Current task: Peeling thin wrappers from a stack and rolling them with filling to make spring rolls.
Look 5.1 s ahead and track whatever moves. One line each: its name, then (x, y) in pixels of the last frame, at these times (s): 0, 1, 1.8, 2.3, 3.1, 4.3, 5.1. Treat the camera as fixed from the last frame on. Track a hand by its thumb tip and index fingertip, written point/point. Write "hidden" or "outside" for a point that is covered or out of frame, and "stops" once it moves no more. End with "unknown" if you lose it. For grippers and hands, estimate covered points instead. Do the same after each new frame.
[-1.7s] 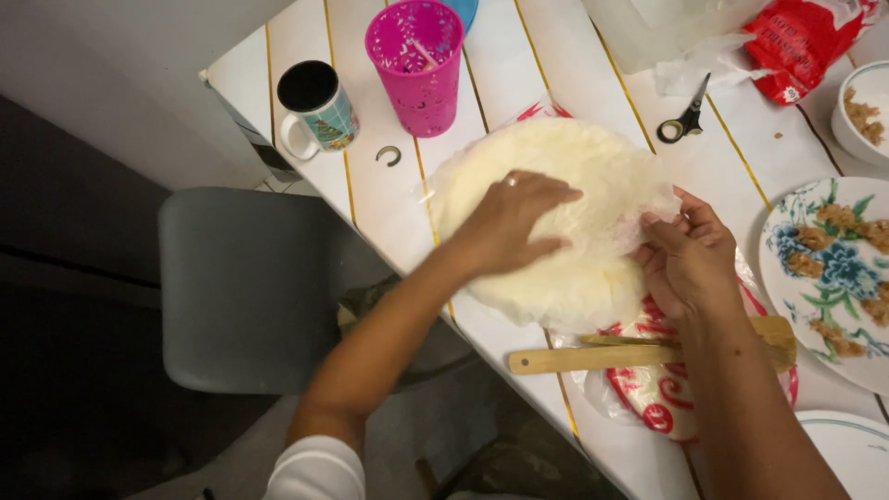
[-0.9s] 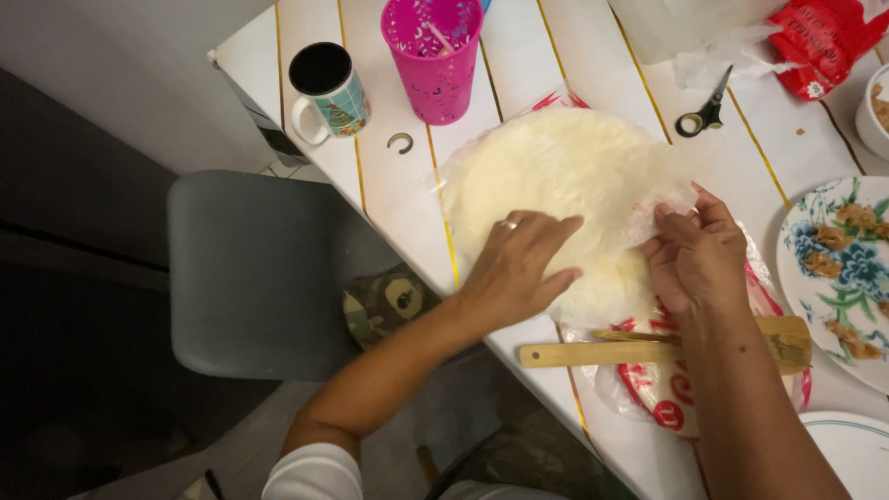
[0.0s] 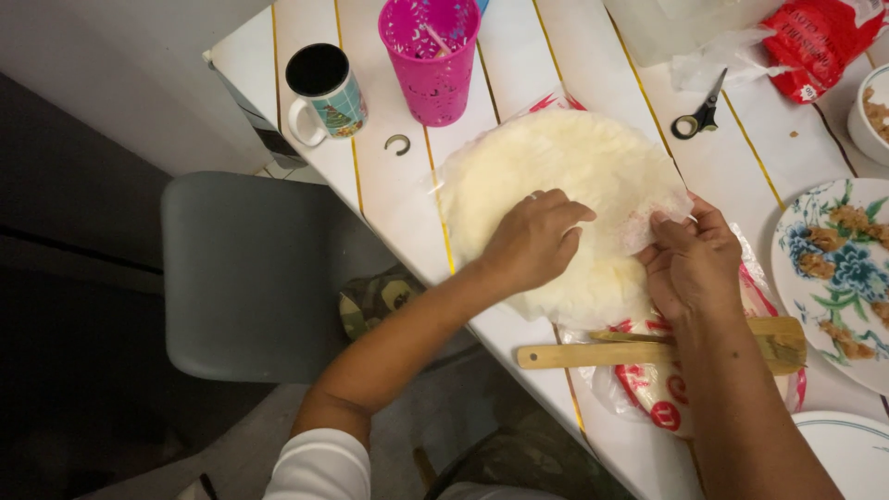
thin round spring roll wrapper: (611, 229) (610, 228) (609, 227) (598, 237) (512, 256) (616, 332) outside
left hand: (574, 229)/(591, 216) (566, 216)/(591, 184) (549, 224)/(588, 199) (575, 213)/(583, 214) (483, 220)/(493, 218) (565, 240)/(609, 238) outside/(821, 456)
right hand: (653, 216)/(676, 194) (613, 216)/(650, 234) (648, 217)/(635, 205) (646, 224)/(634, 209) (634, 240)/(664, 228) (646, 348)/(650, 347) outside

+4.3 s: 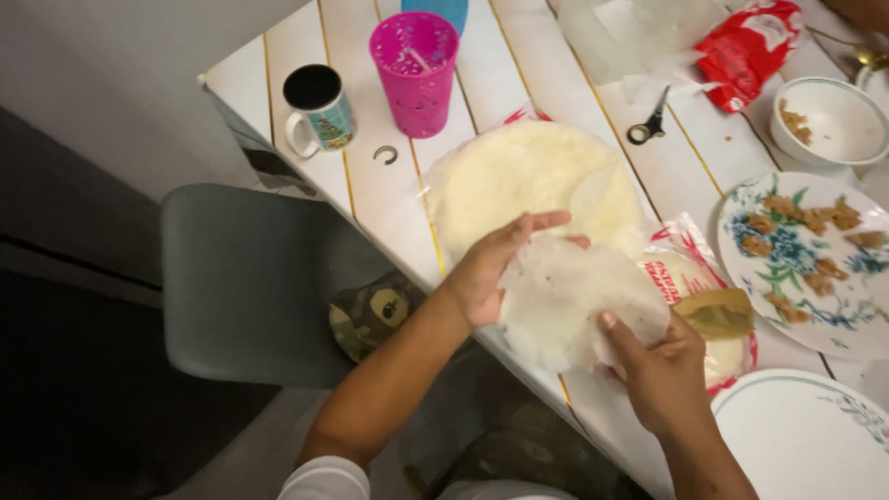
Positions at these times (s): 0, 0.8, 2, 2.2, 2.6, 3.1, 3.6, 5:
thin round spring roll wrapper: (578, 301) (700, 443) (733, 453) (735, 449) (743, 448) (732, 445) stops
left hand: (528, 221)/(567, 220) (735, 441)/(755, 398) (818, 466)/(839, 447) (803, 451)/(827, 429) (788, 445)/(821, 420) (777, 438)/(813, 412) (765, 431)/(810, 410) outside
right hand: (604, 313)/(608, 315) (786, 490)/(789, 475) outside outside outside outside outside (868, 499)/outside

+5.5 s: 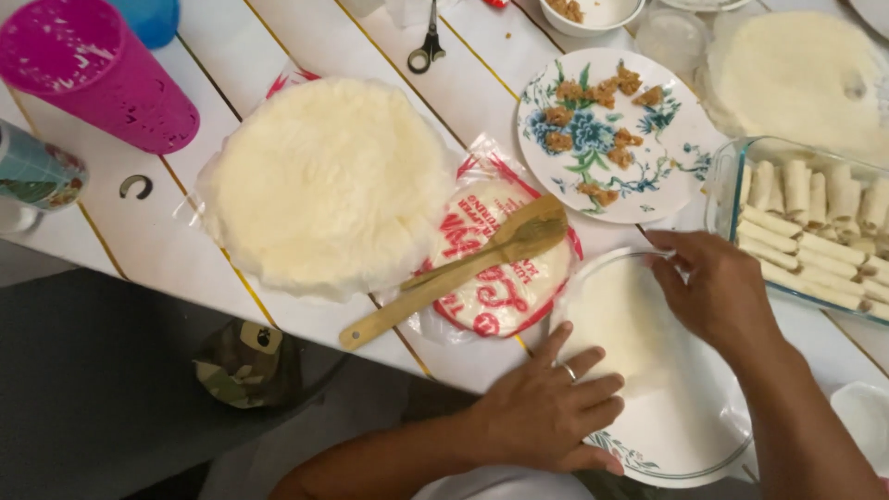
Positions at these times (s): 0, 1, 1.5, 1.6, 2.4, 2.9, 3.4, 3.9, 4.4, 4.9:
thin round spring roll wrapper: (622, 326) (622, 326) (622, 326) (622, 326) (650, 355) (646, 348) (653, 353) (631, 332) (639, 338) (641, 336)
oblong lump of brown filling: (597, 193) (588, 188) (636, 187) (651, 201) (791, 398) (696, 394) (732, 401) (798, 416) (800, 445) (813, 456)
left hand: (624, 471)/(613, 402) (623, 466)/(623, 400) (628, 465)/(634, 396) (622, 424)/(631, 383) (668, 418)/(704, 401) (623, 415)/(639, 370) (610, 366)/(638, 351) (647, 396)/(659, 374) (653, 370)/(687, 329) (638, 346)/(675, 322)
right hand: (655, 262)/(650, 234) (582, 185)/(578, 182) (633, 173)/(632, 174) (656, 186)/(652, 184) (818, 395)/(812, 386) (698, 393)/(689, 383) (732, 396)/(724, 383) (821, 413)/(813, 401) (828, 444)/(817, 432) (838, 457)/(836, 444)

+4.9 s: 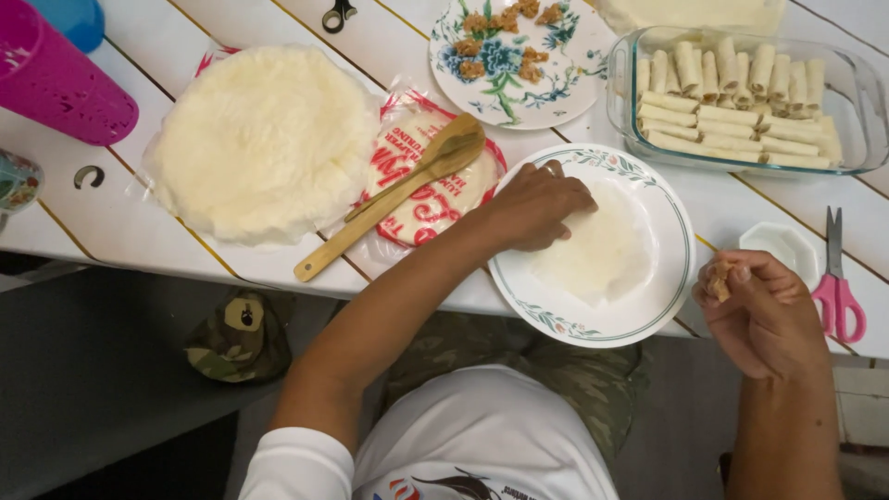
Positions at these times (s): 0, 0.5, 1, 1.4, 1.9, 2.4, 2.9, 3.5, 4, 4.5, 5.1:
thin round spring roll wrapper: (588, 242) (587, 245) (580, 246) (578, 244) (574, 242) (573, 247) (579, 258) stops
oblong lump of brown filling: (717, 282) (698, 275) (681, 246) (629, 259) (703, 284) (680, 294) (630, 269) (683, 258) (575, 273) (572, 279) (581, 286)
left hand: (567, 234)/(595, 206) (570, 221)/(595, 194) (579, 214)/(609, 210) (580, 205)/(606, 168) (600, 306)/(593, 255) (597, 276)/(600, 282) (580, 332)/(579, 311) (566, 358)/(572, 316) (528, 313)/(526, 285) (558, 295)/(567, 265) (563, 289)/(565, 279)
right hand: (730, 272)/(725, 259) (712, 263)/(702, 252) (692, 233)/(677, 224) (632, 245)/(620, 242) (718, 271)/(707, 261) (692, 280)/(680, 270) (625, 257)/(618, 249) (691, 245)/(683, 231) (575, 276)/(568, 265) (586, 298)/(571, 267) (598, 306)/(589, 275)

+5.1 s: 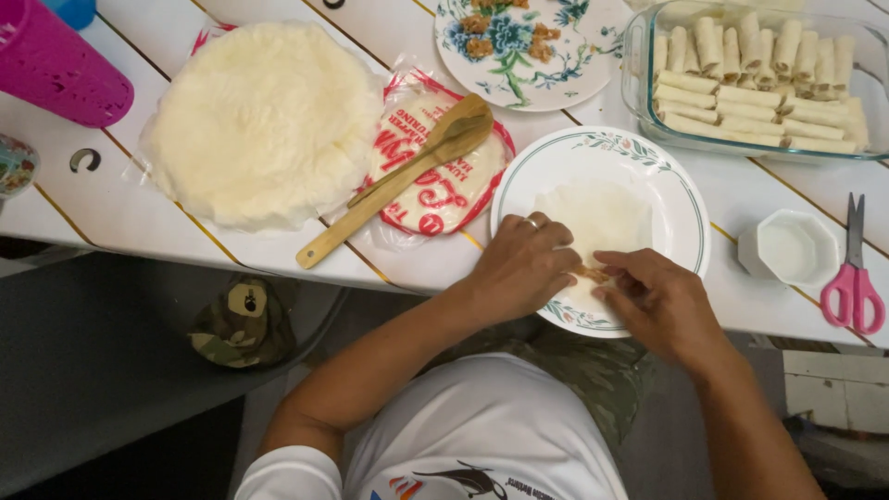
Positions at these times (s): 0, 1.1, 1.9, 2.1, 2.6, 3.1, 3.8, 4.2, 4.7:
oblong lump of brown filling: (590, 274) (588, 273) (580, 260) (580, 256) (579, 251) (584, 250) (580, 269) stops
small lump of brown filling: (546, 33) (546, 33) (546, 33) (542, 30) (544, 32) (587, 9) (602, 270) (591, 267) (589, 268)
left hand: (571, 277)/(573, 266) (580, 285)/(573, 262) (571, 282)/(562, 250) (571, 278)/(562, 248) (571, 269)/(559, 242) (573, 272)/(566, 242) (580, 292)/(578, 253) (573, 285)/(582, 252) (572, 269)/(575, 261)
right hand: (607, 295)/(599, 263) (621, 282)/(621, 250) (571, 37)/(560, 12) (555, 32)/(545, 16) (552, 30)/(542, 24) (585, 6)/(589, 1) (614, 272)/(604, 264) (608, 270)/(599, 256) (595, 273)/(589, 262)

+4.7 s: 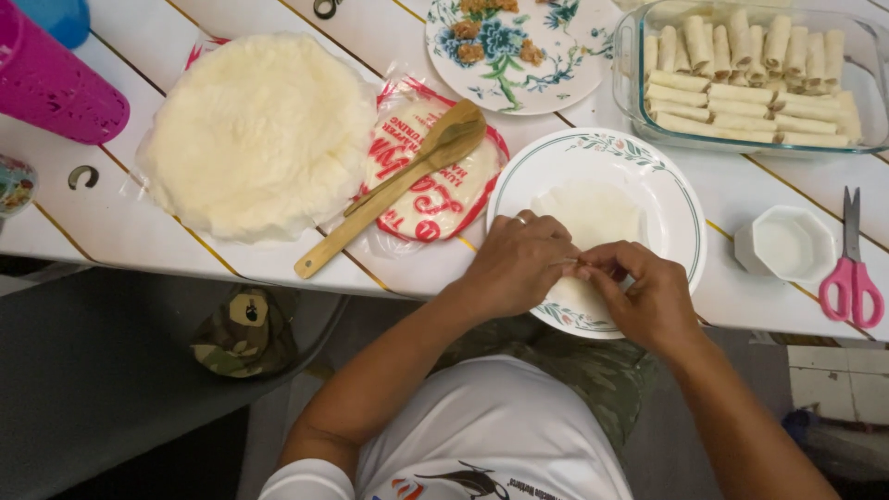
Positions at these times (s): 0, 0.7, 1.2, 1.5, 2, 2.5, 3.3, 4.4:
right hand: (590, 274)/(584, 263) (583, 287)/(583, 265) (588, 285)/(579, 268) (590, 291)/(587, 263) (591, 282)/(586, 269) (600, 295)/(604, 260) (592, 285)/(586, 272) (588, 282)/(586, 269)

